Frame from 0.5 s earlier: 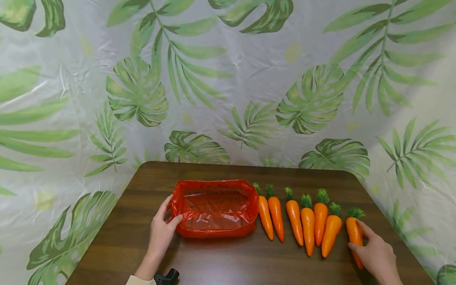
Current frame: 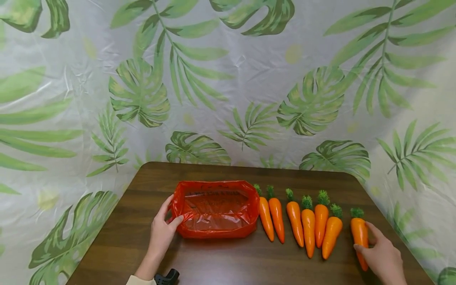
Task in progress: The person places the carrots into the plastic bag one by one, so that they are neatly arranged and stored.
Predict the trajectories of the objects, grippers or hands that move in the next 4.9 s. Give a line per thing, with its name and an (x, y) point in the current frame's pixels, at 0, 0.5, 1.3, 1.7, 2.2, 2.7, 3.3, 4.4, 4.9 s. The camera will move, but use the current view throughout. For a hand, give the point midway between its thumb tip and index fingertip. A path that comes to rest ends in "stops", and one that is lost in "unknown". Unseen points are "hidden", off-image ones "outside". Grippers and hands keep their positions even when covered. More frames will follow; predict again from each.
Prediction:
orange carrot with green top: (361, 239) (361, 233) (342, 215) (327, 209) (302, 200) (280, 191) (248, 188) (220, 212) (219, 224)
right hand: (361, 230) (364, 224) (343, 209) (328, 203) (304, 194) (283, 187) (250, 186) (222, 208) (221, 217)

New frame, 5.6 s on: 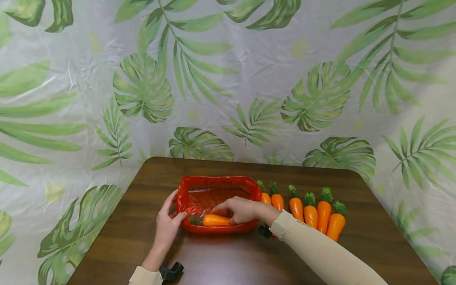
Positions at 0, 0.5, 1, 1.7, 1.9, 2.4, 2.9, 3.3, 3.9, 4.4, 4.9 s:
right hand: (224, 217) (222, 212) (223, 202) (240, 192) (245, 190) (268, 190) (289, 194) (307, 198) (328, 206) (335, 213) (335, 217)

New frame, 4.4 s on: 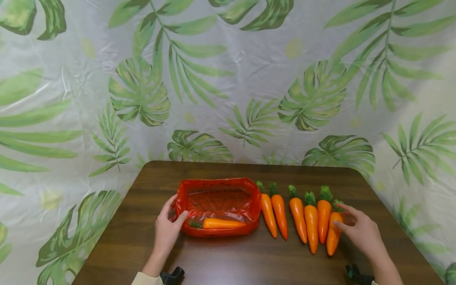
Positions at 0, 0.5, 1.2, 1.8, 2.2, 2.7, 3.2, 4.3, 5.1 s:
orange carrot with green top: (334, 232) (335, 229) (336, 231) (342, 231) (342, 231) (342, 227) (337, 224) (317, 210) (300, 199)
right hand: (335, 212) (335, 216) (336, 218) (343, 217) (343, 215) (343, 210) (339, 206) (319, 192) (304, 184)

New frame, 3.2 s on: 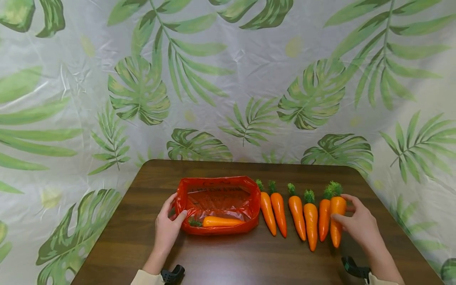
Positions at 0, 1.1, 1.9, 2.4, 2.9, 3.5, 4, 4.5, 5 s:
orange carrot with green top: (337, 219) (319, 206) (304, 196) (295, 192) (283, 188) (270, 185) (258, 184) (248, 185) (239, 187)
right hand: (337, 204) (318, 190) (303, 182) (294, 178) (283, 175) (268, 173) (257, 174) (245, 176) (234, 179)

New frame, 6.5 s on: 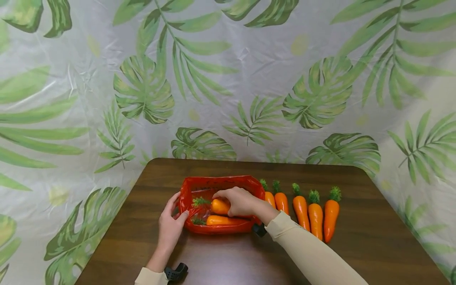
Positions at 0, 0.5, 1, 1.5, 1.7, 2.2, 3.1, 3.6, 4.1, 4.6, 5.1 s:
right hand: (224, 205) (221, 208) (221, 205) (221, 199) (223, 194) (235, 184) (269, 180) (294, 187) (312, 192) (323, 198) (328, 200)

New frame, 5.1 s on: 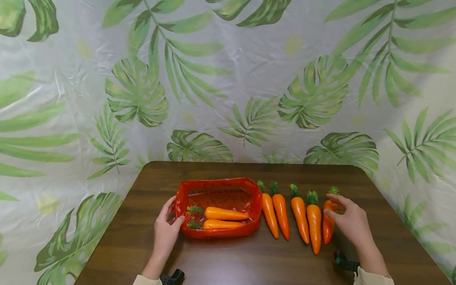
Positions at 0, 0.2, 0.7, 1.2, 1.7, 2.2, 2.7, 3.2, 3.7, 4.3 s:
orange carrot with green top: (328, 221) (329, 221) (328, 221) (330, 223) (333, 225) (334, 224) (332, 221) (325, 214) (317, 208) (306, 202)
right hand: (326, 201) (328, 203) (327, 207) (328, 207) (330, 209) (333, 207) (331, 204) (323, 197) (315, 191) (304, 186)

